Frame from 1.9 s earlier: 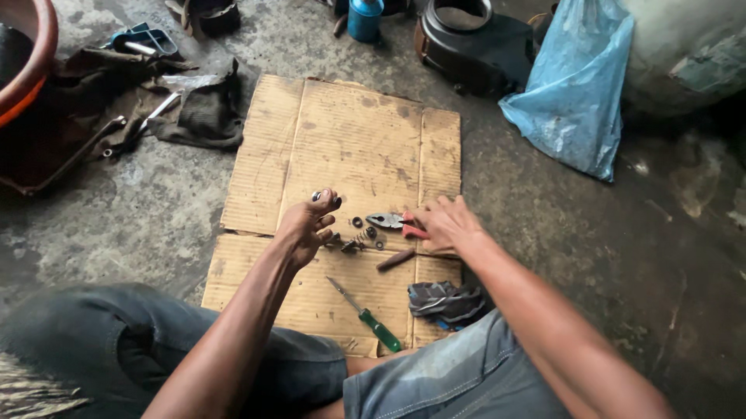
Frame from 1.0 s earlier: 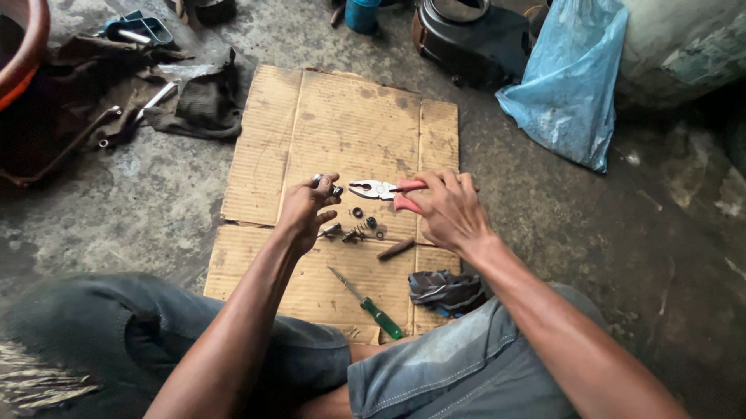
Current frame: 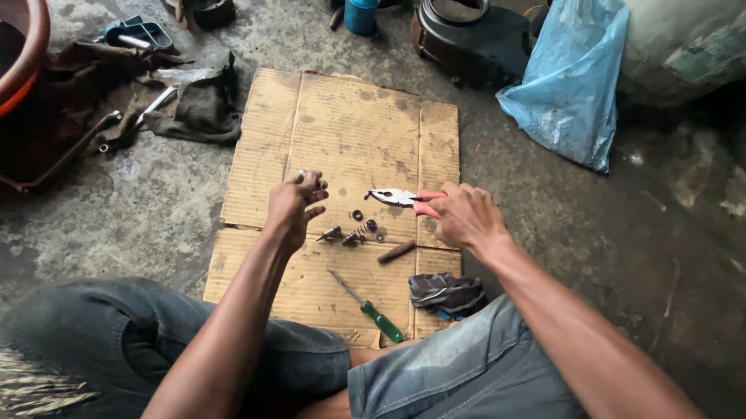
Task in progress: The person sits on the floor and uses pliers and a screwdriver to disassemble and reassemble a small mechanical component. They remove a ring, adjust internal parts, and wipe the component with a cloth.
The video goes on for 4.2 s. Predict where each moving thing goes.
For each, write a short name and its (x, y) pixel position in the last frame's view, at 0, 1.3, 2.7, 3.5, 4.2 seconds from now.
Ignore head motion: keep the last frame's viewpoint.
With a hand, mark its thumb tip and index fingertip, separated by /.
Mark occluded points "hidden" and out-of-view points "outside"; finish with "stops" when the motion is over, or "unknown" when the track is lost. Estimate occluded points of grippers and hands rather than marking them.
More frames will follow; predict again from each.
red-handled pliers: (415, 200) (430, 204) stops
small metal piston component: (310, 182) (335, 193) (354, 194) stops
left hand: (313, 176)/(321, 176) (324, 191)/(341, 185) (352, 190)/(355, 197) (354, 190)/(352, 199) (353, 191)/(354, 193)
right hand: (419, 211)/(420, 204) (374, 272)/(382, 262) (363, 200)/(379, 184) stops

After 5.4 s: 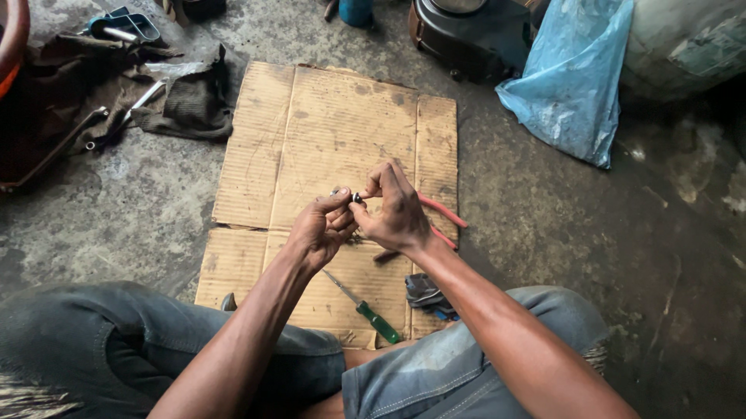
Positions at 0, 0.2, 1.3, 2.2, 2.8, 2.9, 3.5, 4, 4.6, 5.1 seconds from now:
green-handled screwdriver: (362, 308) (362, 308) (362, 308) (362, 308) (362, 308) (362, 308) (362, 308) (362, 308) (395, 274) (417, 251)
small metal piston component: (347, 196) (347, 195) (344, 195) (345, 196) (348, 197) (348, 198) (333, 194) (314, 202) (314, 198) (302, 198)
left hand: (344, 191)/(345, 194) (343, 192)/(344, 194) (347, 187)/(348, 193) (349, 185)/(352, 194) (350, 187)/(339, 199) (351, 189)/(339, 198) (334, 191)/(334, 177) (315, 188)/(329, 192) (307, 185)/(320, 196) (296, 168)/(337, 191)
right hand: (356, 201)/(371, 187) (356, 201)/(371, 186) (355, 204)/(369, 189) (355, 204)/(370, 190) (356, 205)/(370, 188) (357, 206)/(370, 188) (376, 220)/(383, 197) (367, 274)/(373, 261) (364, 221)/(367, 225) (419, 292)/(434, 270)

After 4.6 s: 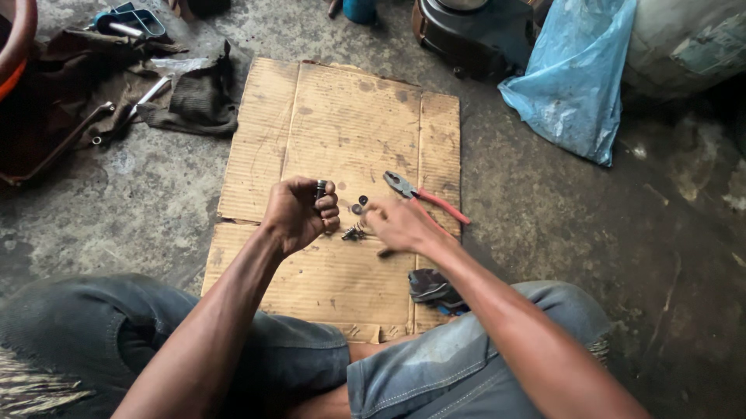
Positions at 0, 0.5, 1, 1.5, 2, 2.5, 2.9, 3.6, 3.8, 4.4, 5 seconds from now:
green-handled screwdriver: (400, 269) (422, 246) (434, 191) (411, 170) (379, 198) (437, 201) (413, 198) (411, 203) (410, 208) (416, 217) (420, 223)
dark striped cloth: (434, 289) (441, 290) (396, 238) (395, 227) (388, 243) (443, 260) stops
small metal piston component: (319, 193) (308, 193) (339, 209) (348, 218) (357, 222) (349, 204) (339, 201) (343, 205) (341, 205) hidden hidden
left hand: (313, 180)/(326, 192) (302, 163)/(343, 187) (341, 195)/(374, 204) (353, 202)/(376, 210) (365, 210)/(358, 227) (345, 187)/(353, 203) (334, 183)/(346, 195) (340, 182)/(349, 199) (342, 184)/(340, 205) (343, 205)/(346, 222) (354, 218)/(348, 240)
right hand: (369, 216)/(372, 221) (423, 288)/(438, 266) (405, 209)/(409, 204) (410, 181)/(410, 177) (368, 193)/(372, 187) (417, 217)/(426, 191) (380, 200)/(376, 194) (376, 198)/(383, 205) (374, 205)/(383, 210) (368, 216)/(383, 221) (373, 225)/(388, 234)

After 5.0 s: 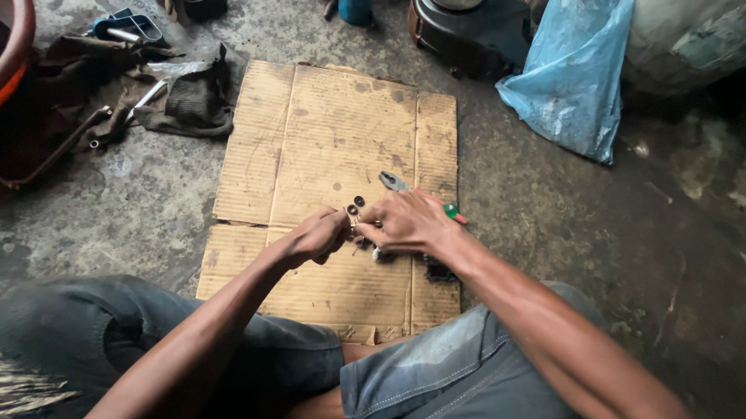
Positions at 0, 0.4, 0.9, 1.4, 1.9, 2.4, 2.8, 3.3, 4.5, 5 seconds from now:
green-handled screwdriver: (406, 220) (402, 221) (395, 208) (396, 213) (389, 212) (387, 222) (399, 222) (400, 230) (396, 234) (386, 240)
small metal piston component: hidden hidden (334, 215) (337, 219) (330, 217) (336, 224) (341, 229) hidden hidden (338, 240)
left hand: (344, 217)/(339, 239) (351, 232)/(339, 247) (332, 201)/(341, 214) (335, 201)/(354, 207) (333, 200)/(343, 216) (328, 202)/(338, 219) (338, 215)/(338, 236) (334, 227)/(335, 238) (337, 221)/(328, 244) (335, 224)/(328, 247)
right hand: (362, 223)/(378, 232) (361, 241)/(363, 233) (351, 213)/(366, 225) (354, 210)/(370, 221) (342, 215)/(355, 215) (350, 221)/(357, 217) (355, 223)/(360, 222) (350, 232)/(362, 239) (346, 238)/(356, 245) (347, 242)/(359, 251)

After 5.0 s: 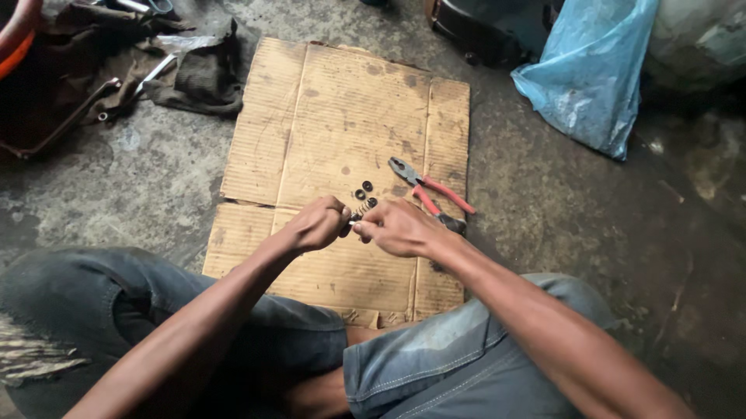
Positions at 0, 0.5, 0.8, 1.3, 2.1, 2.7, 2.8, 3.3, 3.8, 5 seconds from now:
green-handled screwdriver: (396, 228) (397, 230) (397, 229) (396, 216) (397, 215) (425, 200) (418, 195) (344, 281) (326, 289) (326, 289)
dark striped cloth: (444, 236) (444, 236) (444, 236) (444, 236) (444, 236) (444, 236) (444, 236) (416, 222) (406, 215) (444, 239)
small metal piston component: (347, 226) (349, 228) (347, 227) (347, 202) (340, 199) (332, 188) (329, 186) (326, 174) (337, 174) (361, 180)
left hand: (345, 210)/(337, 233) (349, 215)/(338, 236) (354, 214)/(338, 236) (350, 184)/(345, 210) (342, 171)/(340, 208) (333, 191)/(341, 190) (331, 192)/(337, 186) (324, 181)/(333, 179) (334, 180)/(345, 179) (372, 211)/(376, 196)
right hand: (358, 228)/(369, 237) (356, 230)/(369, 243) (357, 226)/(372, 239) (358, 199)/(371, 230) (365, 195)/(374, 227) (377, 206)/(413, 205) (388, 205)/(406, 199) (401, 218)/(398, 196) (411, 202)/(408, 194) (383, 178)/(381, 189)

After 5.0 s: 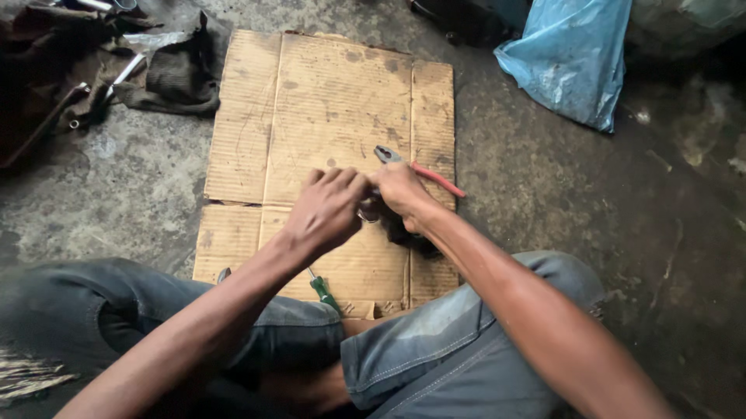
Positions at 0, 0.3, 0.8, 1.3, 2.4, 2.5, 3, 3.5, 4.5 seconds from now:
dark striped cloth: (406, 227) (409, 228) (398, 230) (407, 229) (387, 215) (392, 221) (399, 217) (386, 228) (377, 222)
small metal piston component: (343, 176) (350, 177) (350, 192) (356, 196) (362, 171) (366, 172) hidden hidden (339, 187)
left hand: (356, 206)/(359, 191) (348, 179)/(358, 186) (357, 196)/(366, 211) (361, 195)/(369, 211) (372, 207)/(348, 154) (366, 207)/(355, 168) (380, 234)/(365, 208) (353, 182)/(355, 209) (337, 172)/(348, 202)
right hand: (366, 173)/(365, 184) (383, 169)/(382, 170) (355, 187)/(354, 180) (370, 189)/(359, 179) (364, 163)/(370, 150) (371, 166)/(378, 147) (392, 162)/(388, 145) (366, 193)/(353, 159) (356, 194)/(350, 186)

